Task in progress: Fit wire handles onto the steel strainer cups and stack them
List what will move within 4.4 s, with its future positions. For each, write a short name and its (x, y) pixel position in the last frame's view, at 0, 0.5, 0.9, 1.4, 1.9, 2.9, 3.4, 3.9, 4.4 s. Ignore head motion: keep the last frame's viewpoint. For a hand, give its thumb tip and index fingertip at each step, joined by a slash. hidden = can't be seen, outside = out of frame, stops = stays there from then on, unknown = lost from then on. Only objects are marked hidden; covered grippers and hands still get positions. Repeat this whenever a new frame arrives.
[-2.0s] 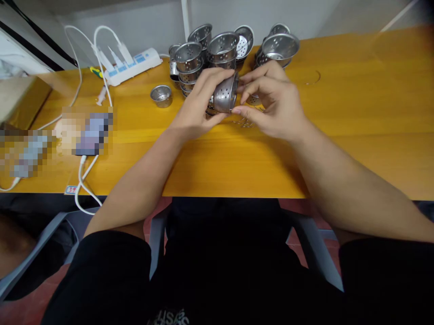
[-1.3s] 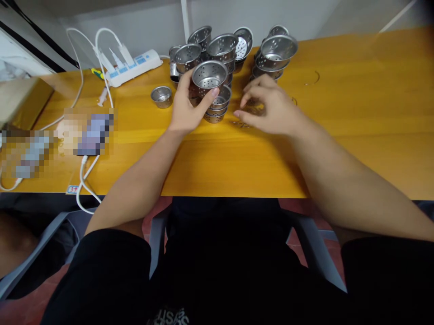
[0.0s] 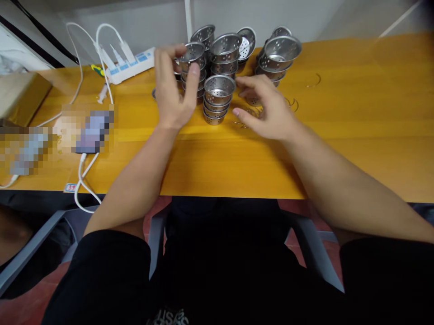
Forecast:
perforated steel strainer cup: (171, 85) (180, 71) (188, 59) (223, 93) (229, 98) (220, 74) (222, 77) (222, 82) (224, 83)
right hand: (228, 119)/(226, 84) (230, 115)/(227, 85) (233, 111)/(230, 70) (224, 132)/(217, 109) (239, 116)/(245, 111) (230, 127)/(237, 116) (228, 117)/(231, 66) (228, 119)/(227, 83) (226, 122)/(225, 82)

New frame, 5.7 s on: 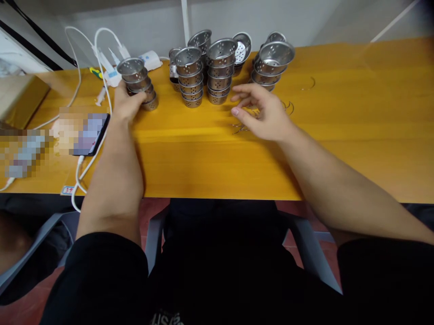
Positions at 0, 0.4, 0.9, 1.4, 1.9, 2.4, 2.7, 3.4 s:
perforated steel strainer cup: (138, 83) (114, 79) stops
perforated steel strainer cup: (133, 70) (108, 66) stops
stack of steel strainer cups: (145, 96) (124, 93) stops
stack of steel strainer cups: (191, 78) (191, 78) (190, 75) (161, 74) (140, 73) stops
left hand: (142, 92)/(136, 80) (141, 65)/(100, 45) (205, 100)/(187, 81) (198, 90)/(182, 74) (202, 91)/(174, 85) (203, 88)/(180, 81) (198, 91)/(186, 75) (190, 111)/(186, 95)
right hand: (231, 115)/(226, 93) (232, 115)/(226, 92) (230, 115)/(224, 98) (230, 116)/(226, 100) (230, 116)/(224, 101) stops

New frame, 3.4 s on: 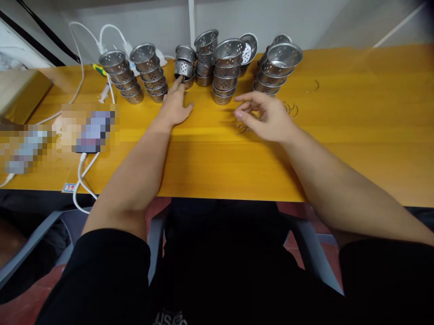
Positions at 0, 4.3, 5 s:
perforated steel strainer cup: (185, 54) (196, 73) (233, 103)
left hand: (193, 110)/(190, 94) (211, 93)/(192, 45) (232, 123)/(242, 89)
right hand: (235, 116)/(230, 103) (303, 60)/(292, 73) (229, 125)/(229, 114)

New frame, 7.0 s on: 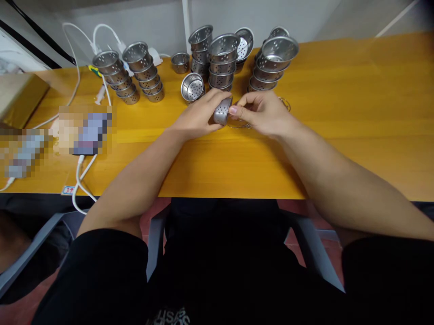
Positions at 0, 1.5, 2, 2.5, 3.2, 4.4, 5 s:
perforated steel strainer cup: (222, 110) (217, 126) stops
perforated steel strainer cup: (193, 87) (192, 88) (190, 80) (218, 99) (220, 105) (214, 103) (217, 111)
left hand: (222, 127)/(233, 98) (202, 96)/(192, 63) (200, 94)/(186, 47) (223, 116)/(226, 90) (219, 124)/(228, 96) (215, 120)/(214, 88) (218, 129)/(218, 96)

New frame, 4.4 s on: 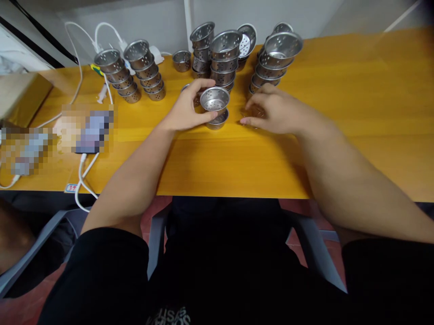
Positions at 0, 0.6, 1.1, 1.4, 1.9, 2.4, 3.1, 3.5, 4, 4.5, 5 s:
perforated steel strainer cup: (215, 101) (219, 109) (218, 109) (220, 116) stops
perforated steel strainer cup: (188, 90) (188, 90) (188, 90) (192, 96) (190, 82) (224, 94) (229, 94) (230, 96) (224, 93) (215, 98) (217, 101)
left hand: (217, 118)/(216, 86) (219, 128)/(220, 95) (219, 129)/(221, 99) (197, 89)/(199, 76) (194, 94)/(183, 53) (223, 110)/(231, 76) (216, 113)/(239, 80) (216, 112)/(241, 83) (221, 110)/(232, 79) (217, 111)/(217, 72) (221, 113)/(216, 75)
right hand: (241, 126)/(241, 112) (226, 121)/(223, 111) (225, 122)/(222, 115) (228, 122)/(225, 108) (235, 108)/(230, 98) (227, 121)/(221, 92) (234, 101)/(239, 105) (235, 107)/(241, 107) (238, 108)/(246, 105) (239, 124)/(249, 115) (226, 121)/(226, 102)

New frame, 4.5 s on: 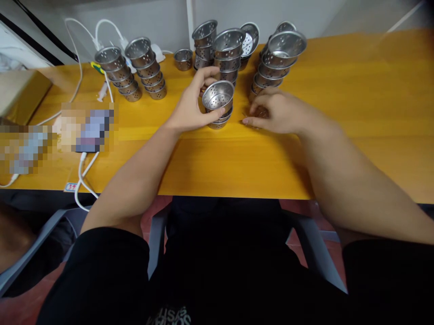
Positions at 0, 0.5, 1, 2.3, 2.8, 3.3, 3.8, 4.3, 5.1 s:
perforated steel strainer cup: (183, 60) (183, 60) (183, 60) (185, 58) (186, 83) (234, 81) (237, 93) (232, 93) (235, 102)
left hand: (219, 110)/(219, 71) (222, 112)/(218, 74) (224, 119)/(221, 86) (199, 80)/(184, 47) (202, 88)/(190, 82) (232, 106)/(228, 70) (231, 118)/(236, 71) (225, 117)/(238, 72) (225, 117)/(246, 81)
right hand: (240, 124)/(251, 115) (228, 120)/(228, 102) (235, 115)/(229, 102) (235, 113)/(230, 95) (234, 115)/(228, 97) (234, 113)/(236, 80) (227, 127)/(220, 101) (235, 118)/(235, 106) (237, 120)/(248, 120)

